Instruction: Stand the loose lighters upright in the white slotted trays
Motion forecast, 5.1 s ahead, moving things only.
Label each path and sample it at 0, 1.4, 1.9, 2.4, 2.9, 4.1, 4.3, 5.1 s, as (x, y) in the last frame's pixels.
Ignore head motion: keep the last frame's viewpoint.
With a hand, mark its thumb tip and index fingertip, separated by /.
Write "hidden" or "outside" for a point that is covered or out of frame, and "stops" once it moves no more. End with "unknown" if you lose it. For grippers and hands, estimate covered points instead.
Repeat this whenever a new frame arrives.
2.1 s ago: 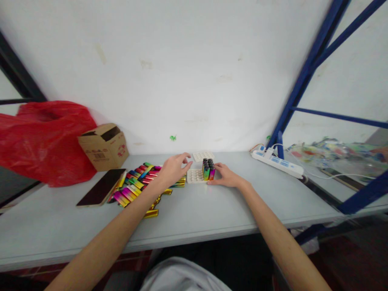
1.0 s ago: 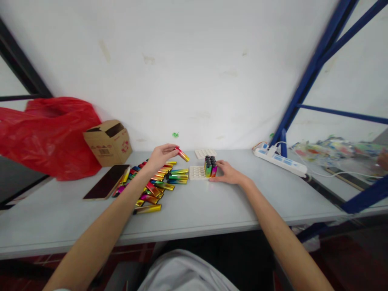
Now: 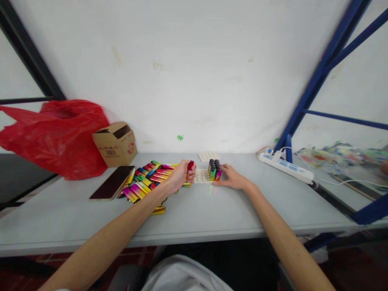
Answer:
red and gold lighter: (190, 167) (207, 167) stops
blue and gold lighter: hidden hidden (151, 166) (156, 161) (192, 161) (190, 169) (190, 169) (202, 169)
left hand: (192, 163)/(191, 169) (206, 171)/(208, 166) (156, 167)/(154, 168) (163, 164)/(158, 157) (199, 156)/(196, 157) (193, 161)/(194, 170) (193, 163)/(192, 171) (205, 167)/(203, 166)

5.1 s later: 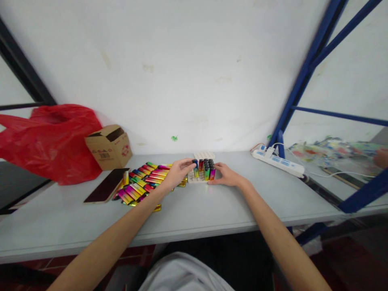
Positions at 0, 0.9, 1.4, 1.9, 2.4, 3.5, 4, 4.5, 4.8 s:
magenta and gold lighter: (166, 167) (166, 167) (167, 166) (168, 162) (173, 157) (184, 165) (188, 165) (199, 170) (201, 169)
left hand: (198, 165)/(197, 165) (199, 170)/(205, 159) (163, 169)/(167, 165) (169, 162)/(168, 163) (179, 151)/(177, 154) (191, 163)/(185, 171) (195, 164)/(192, 168) (200, 172)/(203, 169) (201, 169)/(206, 167)

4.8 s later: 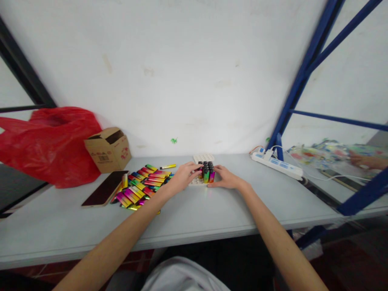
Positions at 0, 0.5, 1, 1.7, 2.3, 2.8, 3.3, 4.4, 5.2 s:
silver and gold lighter: (168, 167) (168, 167) (168, 167) (169, 167) (185, 166) (185, 170) (183, 170) (200, 173) (201, 174)
left hand: (201, 172)/(206, 169) (201, 170)/(205, 166) (202, 172)/(205, 164) (165, 170)/(164, 171) (187, 156)/(188, 157) (189, 162)/(185, 175) (186, 161)/(185, 173) (200, 172)/(201, 170) (171, 176)/(170, 177)

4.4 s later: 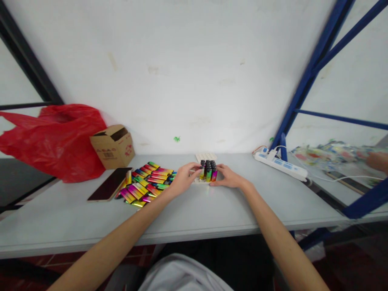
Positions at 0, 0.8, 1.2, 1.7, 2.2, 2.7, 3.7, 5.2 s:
red and gold lighter: hidden hidden hidden (161, 172) (167, 157) (181, 156) (185, 167) (203, 174)
left hand: (202, 171)/(203, 169) (173, 173)/(173, 174) (153, 177)/(158, 174) (162, 174)/(162, 173) (168, 159)/(168, 159) (187, 153)/(186, 152) (187, 162)/(187, 169) (205, 174)/(206, 172)

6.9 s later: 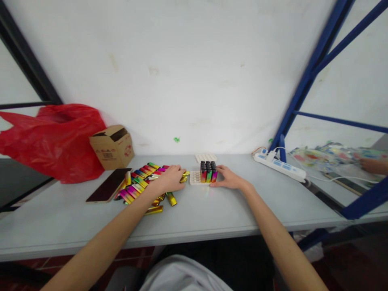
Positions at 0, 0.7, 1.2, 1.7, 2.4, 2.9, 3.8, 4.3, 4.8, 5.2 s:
bunch of metallic lighters: (184, 175) (185, 170) (158, 168) (157, 172) stops
silver and gold lighter: hidden hidden hidden hidden hidden (143, 202) (174, 169) (186, 163) stops
left hand: (182, 184)/(185, 176) (183, 175)/(186, 170) (159, 173)/(161, 168) (159, 177)/(165, 171) (159, 186)/(165, 173) (154, 213)/(162, 199) (178, 158)/(177, 167) (195, 160)/(187, 170) (195, 162)/(189, 171) (197, 162)/(191, 168)

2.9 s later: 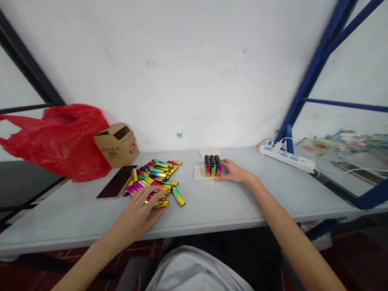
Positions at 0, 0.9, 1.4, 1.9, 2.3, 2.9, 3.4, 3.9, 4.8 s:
silver and gold lighter: (150, 197) (178, 165) (189, 158) (191, 160) (192, 160) (195, 162) (199, 166) stops
green and gold lighter: (178, 196) (178, 196) (178, 196) (178, 196) (178, 196) (178, 196) (178, 196) (178, 196) (184, 148)
left hand: (161, 207)/(168, 194) (181, 153)/(181, 162) (199, 155)/(191, 164) (199, 157)/(193, 166) (201, 156)/(195, 163) (198, 156)/(198, 162) (203, 166)/(201, 169) (185, 178)/(190, 176) (186, 147)/(185, 147)

